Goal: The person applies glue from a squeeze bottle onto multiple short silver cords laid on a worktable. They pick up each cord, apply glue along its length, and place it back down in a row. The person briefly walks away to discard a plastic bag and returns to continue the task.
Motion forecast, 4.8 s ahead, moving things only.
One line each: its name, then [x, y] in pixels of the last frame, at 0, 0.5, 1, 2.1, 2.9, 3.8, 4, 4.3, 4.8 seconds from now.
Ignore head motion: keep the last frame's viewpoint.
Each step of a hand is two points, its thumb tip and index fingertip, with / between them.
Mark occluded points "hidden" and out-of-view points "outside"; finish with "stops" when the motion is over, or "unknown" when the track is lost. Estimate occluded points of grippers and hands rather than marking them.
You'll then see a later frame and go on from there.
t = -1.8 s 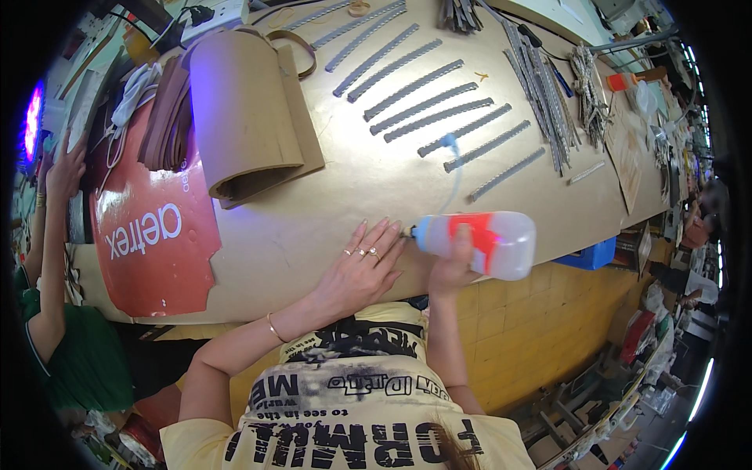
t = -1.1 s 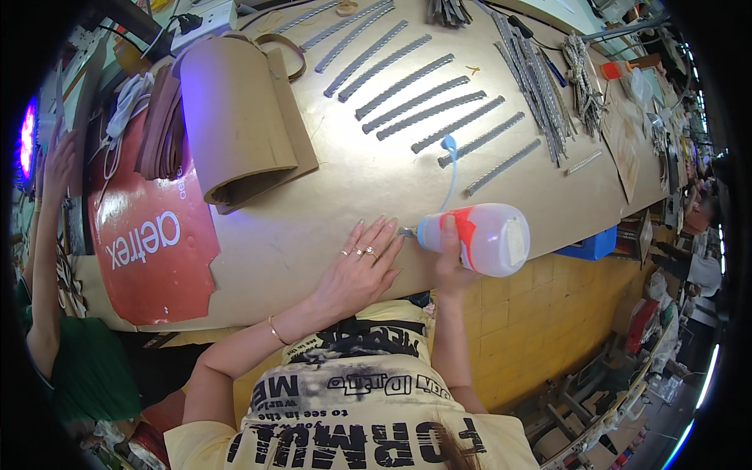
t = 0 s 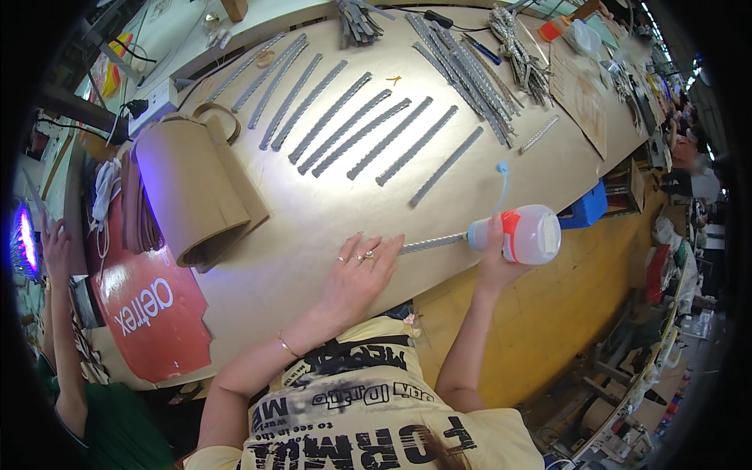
glue squeeze bottle with red label: [517, 235] [534, 252] [555, 281] [566, 270] [555, 230] [525, 199] [517, 191] [506, 181] [317, 265]
short silver braided cord: [421, 246] [452, 218] [464, 191] stops
short silver braided cord: hidden hidden hidden [443, 228] [428, 243] stops
left hand: [392, 267]/[397, 237] [412, 240]/[430, 210] [454, 134]/[464, 120] [392, 292]/[417, 281] [395, 295]/[411, 274] [469, 226]/[476, 209] [481, 229]/[493, 205] [384, 283]/[376, 280] [215, 344]/[200, 343]
right hand: [494, 216]/[521, 214] [535, 241]/[539, 235] [566, 273]/[566, 272] [571, 257]/[577, 256] [559, 220]/[559, 209] [504, 185]/[521, 176] [484, 182]/[505, 168] [452, 206]/[468, 170] [325, 312]/[302, 238]

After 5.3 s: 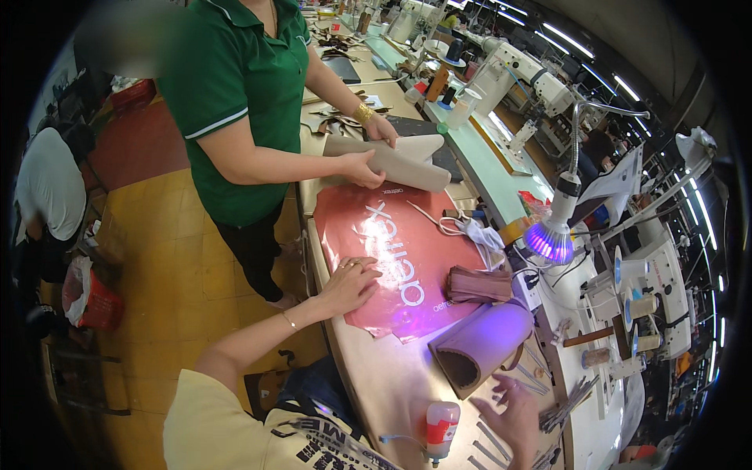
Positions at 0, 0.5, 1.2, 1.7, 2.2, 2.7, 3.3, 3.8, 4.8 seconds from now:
folded white and beige sheet: [394, 162] [394, 162] [394, 162] [409, 128] [453, 169] [411, 232] [131, 250] [146, 303] [147, 246]
left hand: [375, 288]/[378, 275] [360, 245]/[362, 237] [325, 296]/[327, 289] [322, 355]/[323, 345] [287, 326]/[287, 316] [234, 287]/[240, 278] [153, 292]/[174, 289] [158, 298]/[169, 298] [122, 291]/[145, 267]
right hand: [470, 402]/[496, 379] [403, 227]/[406, 235] [429, 133]/[413, 132] [410, 117]/[422, 127] [465, 159]/[462, 165] [453, 215]/[451, 212] [141, 242]/[146, 225] [134, 281]/[116, 276] [148, 240]/[154, 231]

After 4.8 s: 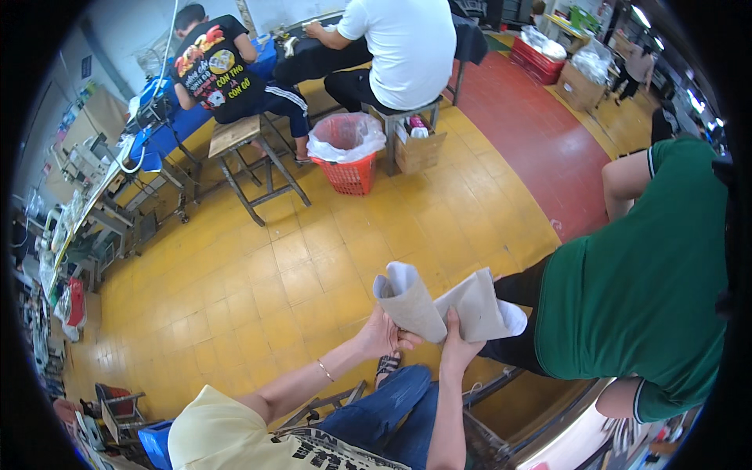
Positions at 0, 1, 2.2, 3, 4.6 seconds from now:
folded white and beige sheet: [447, 305] [342, 130] [336, 148] hidden hidden
left hand: [376, 289]/[421, 304] [349, 138]/[340, 139] [284, 176]/[284, 182] unknown
right hand: [454, 309]/[468, 303] [351, 131]/[350, 123] [349, 151]/[351, 150] [292, 226]/[292, 225] outside

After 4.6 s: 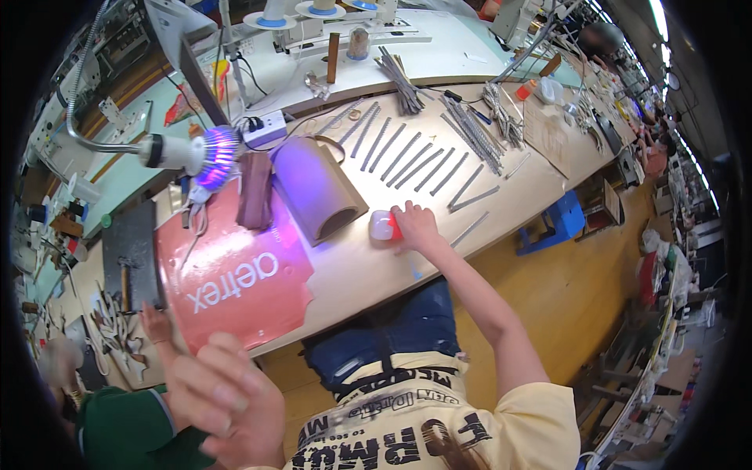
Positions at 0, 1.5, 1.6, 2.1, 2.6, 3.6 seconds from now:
glue squeeze bottle with red label: [387, 227] [521, 222] [515, 228] [502, 236] [502, 240] [496, 248]
short silver braided cord: [470, 229] [438, 236] [424, 243] [424, 248] [420, 250] [411, 246]
left hand: [220, 466]/[224, 422] [438, 246]/[435, 235] [442, 244]/[440, 235] [443, 245]/[440, 241] [443, 245]/[441, 241] [398, 265]/[395, 255]
right hand: [398, 251]/[398, 211] [500, 206]/[515, 195] [493, 210]/[511, 201] [475, 218]/[494, 211] [472, 220]/[490, 215] [460, 228]/[475, 218]

